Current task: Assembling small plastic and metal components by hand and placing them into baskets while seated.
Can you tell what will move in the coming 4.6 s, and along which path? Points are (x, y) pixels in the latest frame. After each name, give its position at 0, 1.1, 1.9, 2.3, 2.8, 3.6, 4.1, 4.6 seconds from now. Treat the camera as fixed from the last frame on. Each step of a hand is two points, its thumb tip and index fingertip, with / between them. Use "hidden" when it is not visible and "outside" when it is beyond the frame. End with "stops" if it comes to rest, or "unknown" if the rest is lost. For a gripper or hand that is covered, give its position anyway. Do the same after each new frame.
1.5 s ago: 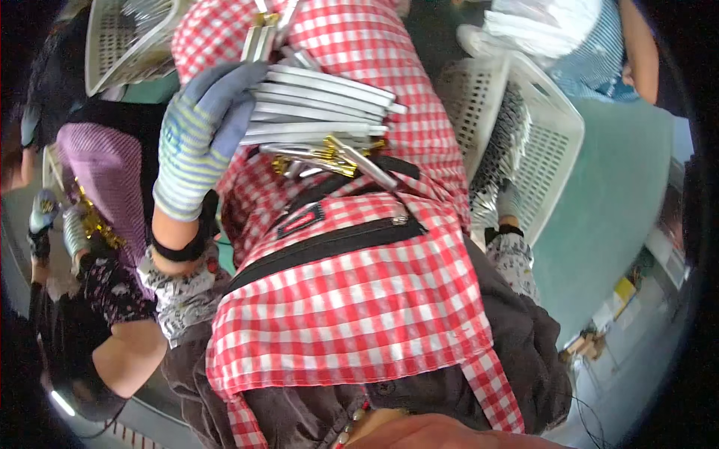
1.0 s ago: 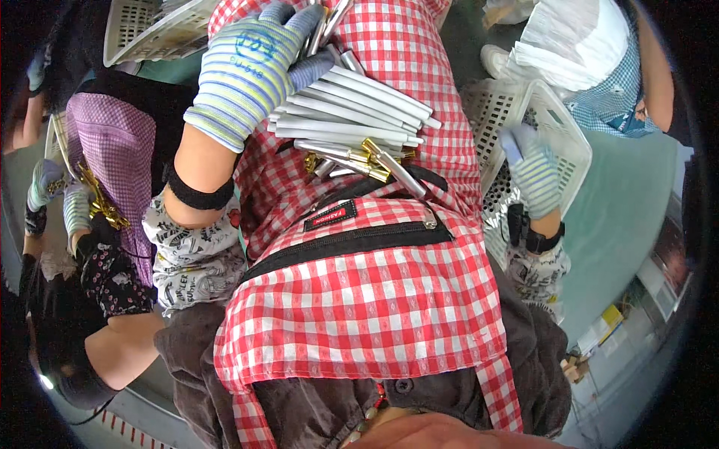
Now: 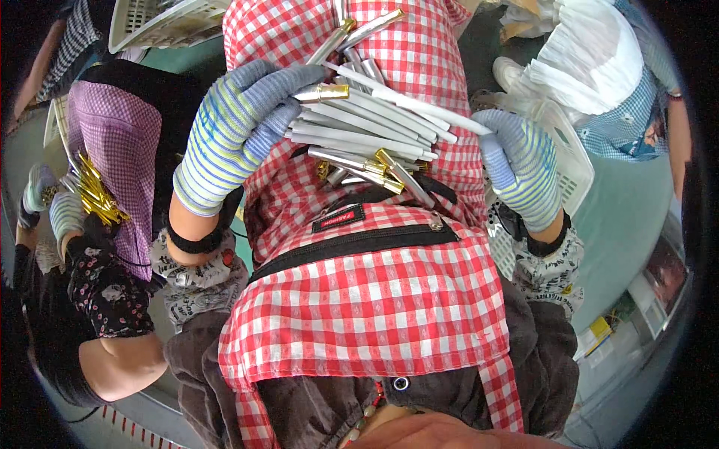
white tapered pen barrel: (410, 102) (383, 171) (423, 152) (509, 196) hidden hidden hidden hidden
silver cap with gold band: (320, 92) (315, 157) (391, 142) hidden hidden hidden hidden hidden
silver cap with gold band: hidden hidden hidden hidden hidden (347, 198) (361, 210) (322, 213)
left hand: (298, 109)/(317, 69) (298, 168)/(303, 129) (367, 177)/(397, 132) (363, 188)/(396, 166) (368, 190)/(387, 170) (321, 182)/(344, 176) (353, 227)/(384, 200) (343, 235)/(351, 189)
right hand: (486, 138)/(480, 118) (412, 175)/(408, 175) (425, 163)/(432, 156) (501, 210)/(501, 206) (478, 229)/(478, 227) (484, 205)/(487, 204) (468, 131)/(473, 119) (404, 108)/(408, 107)

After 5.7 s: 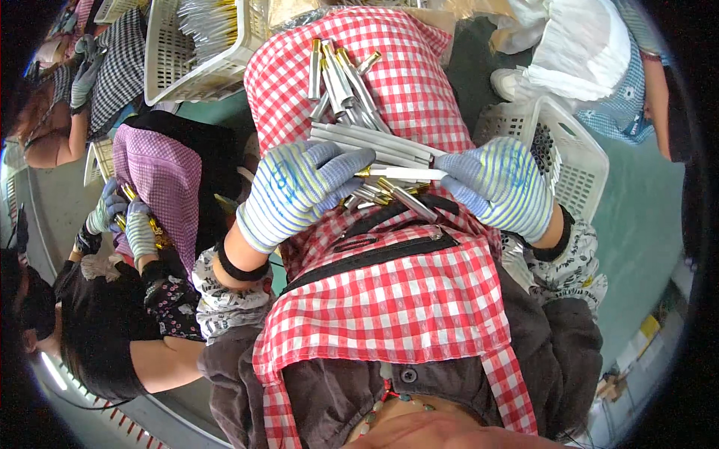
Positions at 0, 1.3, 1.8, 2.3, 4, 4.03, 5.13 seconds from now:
white tapered pen barrel: (413, 174) (531, 226) hidden hidden hidden hidden hidden
white tapered pen barrel: hidden hidden hidden hidden (388, 149) (390, 151) (417, 194)
silver cap with gold band: hidden hidden hidden (415, 144) (315, 167) (319, 168) (379, 194)
left hand: (349, 184)/(366, 154) (372, 198)/(407, 176) (385, 205)/(397, 182) (347, 155)/(345, 126) (311, 180)/(318, 148) (314, 180)/(321, 149) (353, 202)/(381, 178)
right hand: (447, 184)/(443, 163) (530, 230)/(531, 225) (520, 182)/(522, 169) (425, 168)/(433, 148) (446, 161)/(440, 141) (446, 162)/(442, 143) (441, 205)/(447, 192)

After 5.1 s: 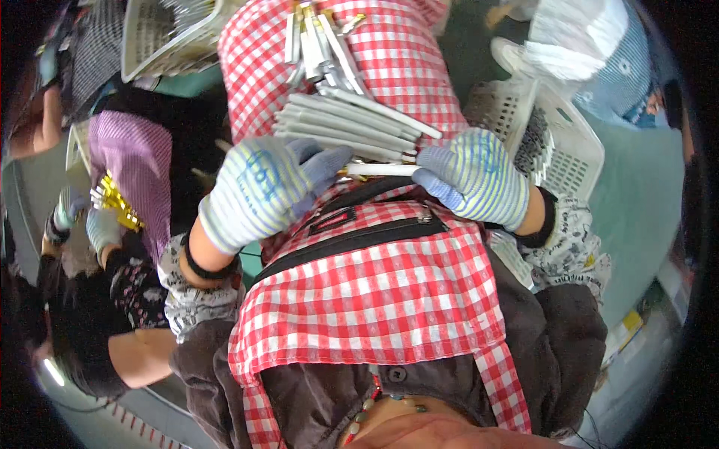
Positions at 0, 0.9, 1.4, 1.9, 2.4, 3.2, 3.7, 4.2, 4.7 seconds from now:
white tapered pen barrel: (388, 112) (388, 112) (388, 112) (388, 112) (379, 132) (384, 162) (532, 160) hidden hidden
silver cap with gold band: hidden hidden hidden (315, 111) (299, 126) (332, 158) hidden hidden hidden
left hand: (319, 178)/(348, 152) (292, 122)/(312, 94) (317, 77)/(343, 57) (279, 122)/(279, 108) (261, 135)/(268, 114) (311, 171)/(317, 141) (330, 171)/(358, 140) (315, 167)/(341, 143) (274, 115)/(291, 94)
right hand: (416, 181)/(422, 168) (516, 222)/(515, 215) (438, 116)/(429, 98) (423, 133)/(405, 107) (430, 150)/(430, 131) (417, 168)/(414, 183) (532, 166)/(526, 156) (484, 252)/(483, 248) (488, 233)/(492, 227)

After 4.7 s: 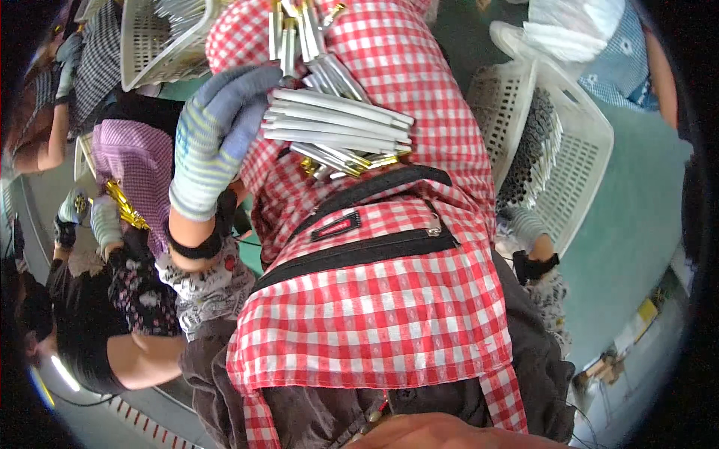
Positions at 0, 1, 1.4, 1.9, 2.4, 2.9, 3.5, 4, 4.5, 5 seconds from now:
white tapered pen barrel: (359, 107) (354, 107) (394, 117) (375, 154) (387, 144) (462, 121) hidden hidden hidden hidden
silver cap with gold band: hidden (259, 59) (305, 115) (304, 149) (338, 138) (428, 113) hidden hidden hidden hidden
left hand: (260, 105)/(278, 79) (228, 96)/(241, 58) (265, 140)/(289, 86) (289, 158)/(289, 118) (322, 146)/(341, 109) (316, 134)/(337, 95) (300, 132)/(315, 93) (294, 133)/(299, 99) (267, 92)/(275, 58) (313, 48)/(311, 5)
right hand: (496, 224)/(499, 217) (405, 115)/(402, 95) (448, 140)/(444, 111) (409, 157)/(405, 144) (407, 158)/(409, 144) (483, 140)/(482, 125) (498, 220)/(498, 223) (488, 214)/(489, 213) (439, 113)/(438, 95) (371, 112)/(368, 86)

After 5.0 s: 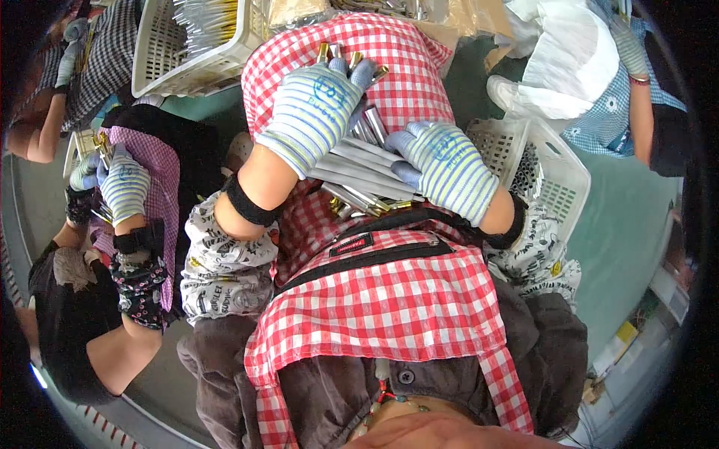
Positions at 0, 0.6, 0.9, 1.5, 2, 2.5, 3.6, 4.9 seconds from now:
white tapered pen barrel: (376, 150) (440, 150) (533, 153) (497, 173) (474, 197) (423, 203) (516, 215) hidden
silver cap with gold band: hidden (345, 154) (368, 170) (375, 177) (363, 188) (368, 201) (504, 215) hidden
left hand: (357, 104)/(364, 65) (326, 172)/(336, 144) (332, 187)/(347, 164) (342, 198)/(357, 171) (353, 208)/(356, 181) (349, 216)/(358, 185) (351, 197)/(382, 165) (368, 99)/(371, 81)
right hand: (397, 167)/(398, 146) (467, 172)/(459, 157) (500, 169)/(495, 148) (491, 183)/(485, 156) (557, 189)/(447, 179) (450, 218)/(446, 195) (522, 221)/(518, 216) (394, 175)/(394, 155)

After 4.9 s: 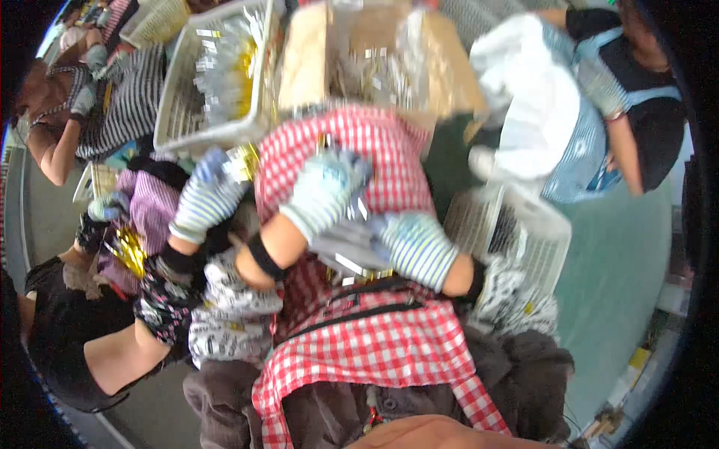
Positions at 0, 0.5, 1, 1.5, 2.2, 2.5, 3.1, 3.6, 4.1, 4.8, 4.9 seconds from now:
white tapered pen barrel: hidden (397, 247) (400, 266) (396, 272) (402, 281) (466, 274) hidden hidden hidden hidden hidden
silver cap with gold band: hidden hidden (368, 267) (367, 274) (388, 283) (454, 287) hidden hidden hidden hidden hidden
white tapered pen barrel: hidden hidden hidden hidden hidden hidden hidden hidden (346, 228) (411, 200) (442, 214)
silver cap with gold band: hidden hidden hidden hidden hidden hidden hidden hidden (289, 223) (317, 226) (325, 228)
left hand: (361, 183)/(364, 168) (368, 246)/(387, 217) (362, 275)/(372, 253) (364, 279)/(374, 257) (367, 282)/(375, 265) (361, 253)/(371, 215) (319, 205)/(341, 185) (326, 210)/(338, 191) (282, 236)/(288, 214) (306, 239)/(316, 215) (312, 237)/(327, 214)
right hand: (378, 246)/(379, 230) (417, 260)/(417, 244) (422, 277)/(425, 264) (417, 280)/(423, 268) (409, 287)/(410, 278) (478, 269)/(472, 259) (469, 327)/(471, 328) (475, 279)/(479, 272) (366, 239)/(367, 223) (404, 228)/(404, 219) (408, 225)/(409, 213)

